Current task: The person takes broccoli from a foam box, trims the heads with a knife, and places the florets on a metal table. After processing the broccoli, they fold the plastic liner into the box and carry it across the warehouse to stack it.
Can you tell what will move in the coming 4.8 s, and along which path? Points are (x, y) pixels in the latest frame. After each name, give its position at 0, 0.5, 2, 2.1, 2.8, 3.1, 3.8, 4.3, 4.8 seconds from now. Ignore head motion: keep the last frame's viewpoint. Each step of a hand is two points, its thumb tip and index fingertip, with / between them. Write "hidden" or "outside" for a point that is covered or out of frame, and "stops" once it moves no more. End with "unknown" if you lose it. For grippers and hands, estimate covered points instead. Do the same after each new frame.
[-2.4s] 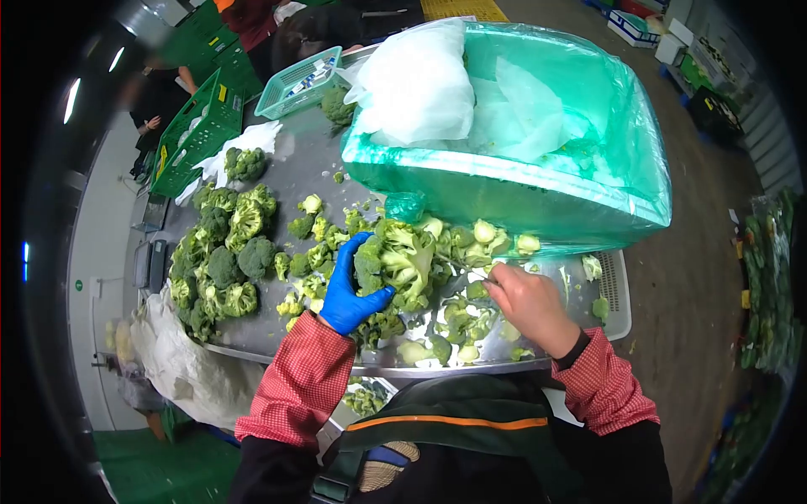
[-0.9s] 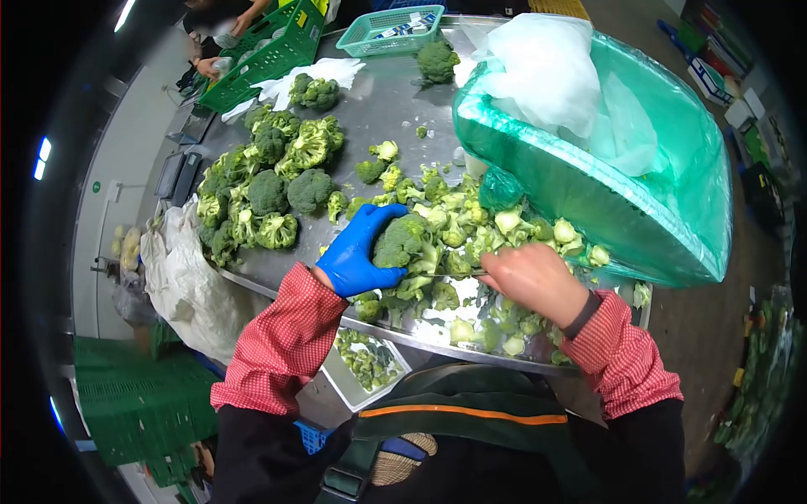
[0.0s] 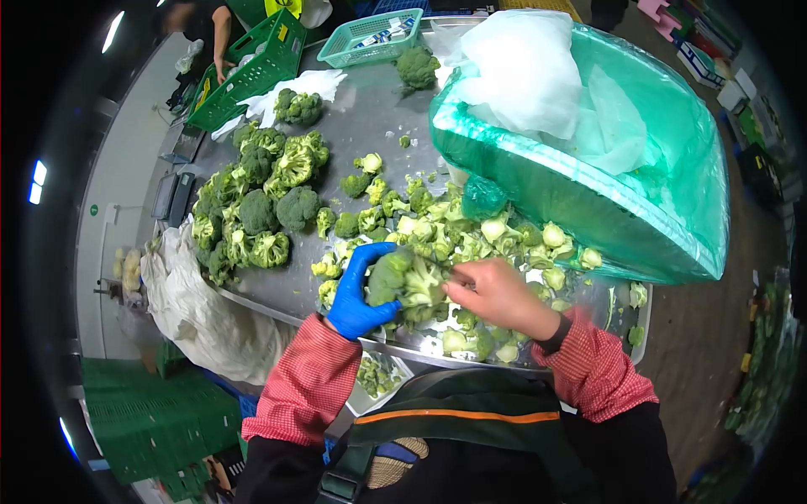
curved knife: (451, 277) (448, 248) (640, 276) (638, 279) (612, 273) (528, 275) (533, 286) (547, 233) (526, 219)
broccoli head: (406, 282) (359, 251) hidden hidden hidden (261, 290) stops
broccoli head: hidden hidden (536, 58) (553, 57) (543, 170) (474, 259) (456, 249) (422, 273) (410, 282)
left hand: (400, 305)/(391, 248) (326, 251)/(353, 239) (548, 94)/(539, 87) (573, 101)/(563, 97) (545, 150)/(544, 139) (477, 264)/(460, 225) (465, 267)/(444, 212) (428, 283)/(411, 236) (408, 302)/(389, 242)
right hand: (447, 291)/(458, 286) (451, 284)/(455, 271) (636, 297)/(632, 294) (633, 301)/(628, 300) (600, 301)/(596, 296) (546, 300)/(553, 289) (557, 303)/(567, 299) (550, 269)/(552, 267) (498, 253)/(505, 247)

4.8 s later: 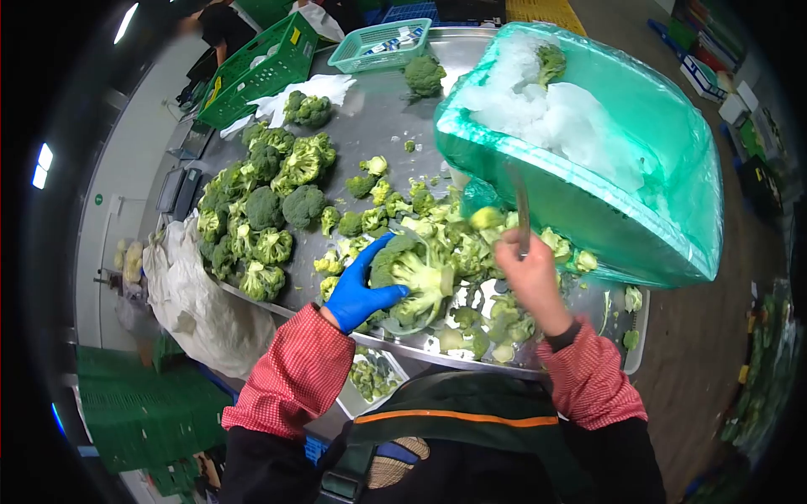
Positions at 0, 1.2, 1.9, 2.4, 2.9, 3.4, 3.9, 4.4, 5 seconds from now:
curved knife: (522, 217) (455, 268) (461, 269) (542, 284) (628, 283) (616, 294) (598, 277) (529, 269) (560, 260)
broccoli head: (410, 277) (409, 256) (269, 203) (254, 181) stops
broccoli head: (549, 63) (549, 63) (549, 63) (549, 63) (560, 62) (572, 62) (511, 130) (508, 290) (478, 256)
left hand: (408, 291)/(392, 236) (415, 277)/(387, 233) (231, 200)/(246, 204) (482, 80)/(483, 63) (565, 65)/(556, 54) (568, 70)/(573, 46) (497, 104)/(520, 109) (500, 277)/(498, 255) (481, 282)/(457, 225)
right hand: (495, 247)/(501, 244) (503, 267)/(503, 265) (471, 292)/(476, 279) (547, 300)/(548, 291) (630, 288)/(628, 288) (617, 303)/(616, 302) (593, 298)/(589, 297) (568, 287)/(575, 292) (535, 310)/(538, 312)

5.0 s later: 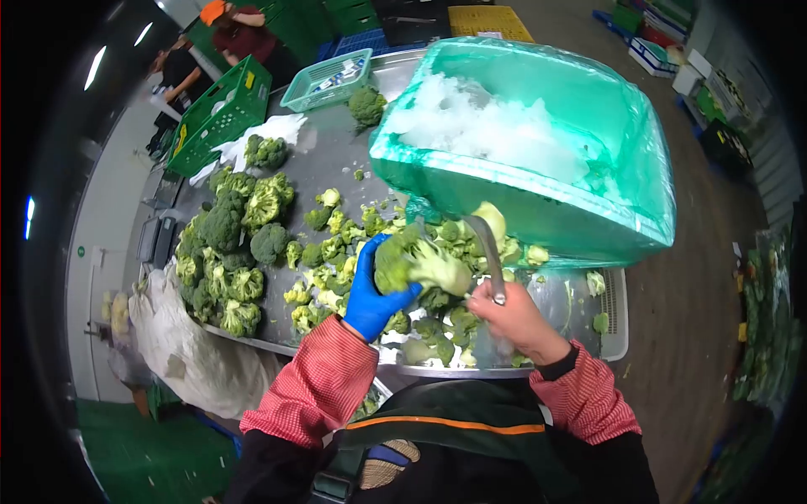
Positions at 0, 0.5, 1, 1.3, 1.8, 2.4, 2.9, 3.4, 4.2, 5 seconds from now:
curved knife: (489, 255) (437, 255) (431, 221) (408, 249) (409, 286) (421, 269) (430, 257) (471, 265) (580, 256) (578, 262)
broccoli head: (416, 265) (368, 279) (379, 266) (373, 264) (381, 310) (384, 300) (194, 250) hidden hidden hidden
white paper sheet: (511, 134) (511, 134) (511, 134) (511, 134) (511, 134) (511, 134) (511, 134) (511, 134) (509, 161) (506, 168)
left hand: (417, 287)/(389, 239) (337, 270)/(361, 262) (362, 307)/(343, 248) (373, 284)/(341, 240) (357, 295)/(382, 289) (373, 303)/(383, 283) (182, 253)/(190, 256) (411, 97)/(417, 82) (497, 83)/(495, 85) (502, 91)/(501, 91)
right hand: (472, 305)/(477, 307) (435, 287)/(437, 277) (412, 253)/(417, 257) (404, 265)/(398, 287) (437, 285)/(441, 283) (394, 306)/(398, 285) (425, 289)/(430, 293) (473, 280)/(479, 281) (577, 262)/(580, 265) (572, 271)/(573, 276)

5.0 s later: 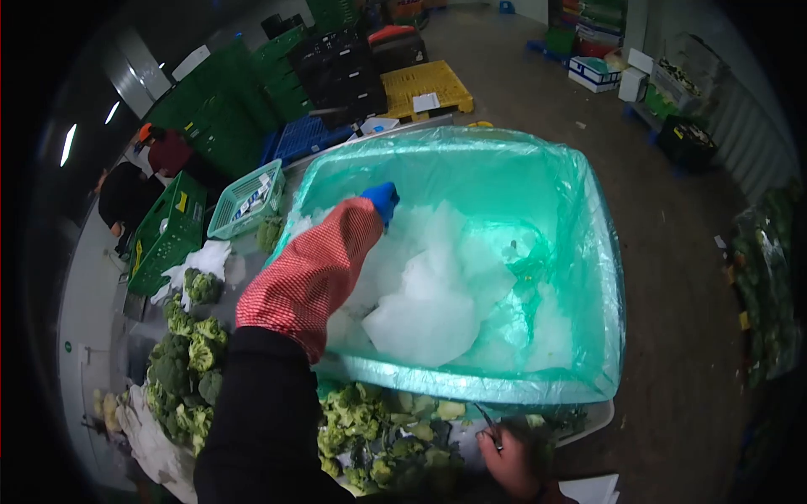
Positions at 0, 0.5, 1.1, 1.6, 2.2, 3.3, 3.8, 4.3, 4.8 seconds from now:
curved knife: (489, 425) (493, 434) (499, 434) (491, 447) (493, 445) (490, 457) (445, 481) (357, 485) (403, 450)
broccoli head: hidden hidden hidden (353, 232) (373, 229) (322, 321) (167, 422) (326, 470) (363, 453)
white paper sheet: (422, 290) (424, 285) (421, 283) (519, 303) (464, 296) stops
left hand: (396, 204)/(397, 203) (385, 224)/(389, 207) (386, 217)/(385, 215) (581, 212)/(578, 208) (367, 228)/(375, 212) (390, 312)/(388, 234) (171, 347)/(234, 320) (300, 464)/(328, 446) (363, 453)/(351, 427)
right hand: (480, 438)/(485, 439) (489, 448)/(493, 450) (491, 444)/(494, 440) (484, 460)/(489, 460) (479, 444)/(486, 444) (473, 471)/(481, 462) (429, 495)/(432, 492) (372, 495)/(373, 486) (417, 470)/(421, 470)

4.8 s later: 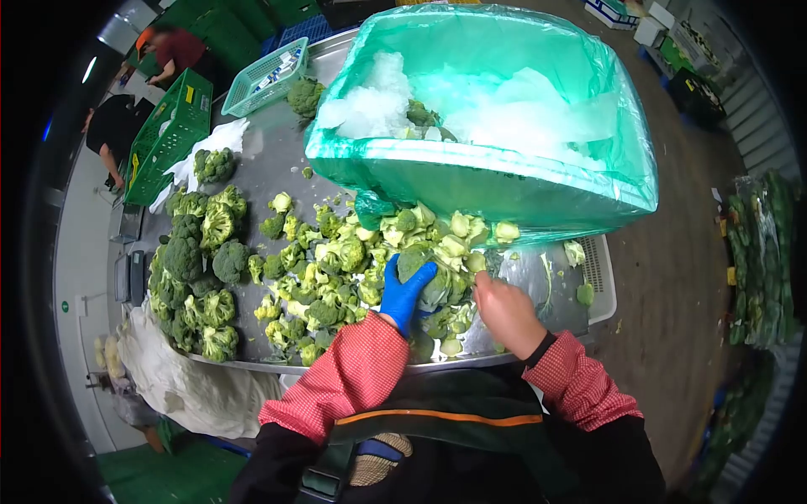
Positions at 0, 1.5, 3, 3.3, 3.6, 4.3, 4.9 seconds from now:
curved knife: (469, 270) (446, 294) (424, 222) (417, 224) (410, 222) (391, 284) (339, 261)
broccoli head: (429, 275) (354, 273) (376, 280) (364, 274) (386, 260) (354, 281) (309, 292)
left hand: (434, 268)/(406, 256) (348, 310)/(314, 238) (363, 301)/(339, 242) (324, 265)/(346, 254) (330, 266)/(371, 255) (329, 295)/(327, 254) (272, 327)/(268, 272)
right hand: (484, 293)/(488, 292) (456, 302)/(469, 297) (412, 275)/(421, 249) (418, 271)/(428, 228) (411, 262)/(411, 239) (438, 287)/(441, 283) (357, 292)/(363, 274)

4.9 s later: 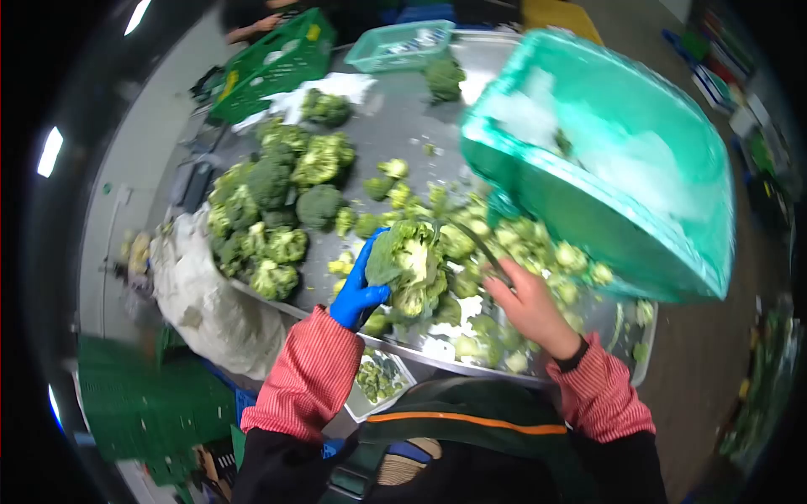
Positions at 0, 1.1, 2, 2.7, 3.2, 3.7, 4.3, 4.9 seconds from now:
curved knife: (479, 247) (601, 286) (608, 284) (619, 292) (666, 270) (583, 279) (555, 296) (591, 297)
broccoli head: (409, 265) (282, 198) stops
broccoli head: (562, 142) (575, 146) (582, 128) (633, 102) (642, 254) (538, 309) (538, 298) (542, 270)
left hand: (390, 287)/(391, 230) (561, 139)/(565, 129) (580, 131)/(572, 122) (634, 103)/(607, 81) (627, 256)/(618, 203) (523, 302)/(526, 276) (527, 291)/(528, 268) (533, 276)/(523, 228)
right hand: (491, 282)/(495, 267) (600, 303)/(599, 300) (611, 303)/(605, 302) (618, 305)/(615, 302) (664, 285)/(648, 269) (567, 308)/(564, 293) (577, 325)/(582, 313) (598, 316)/(606, 309)

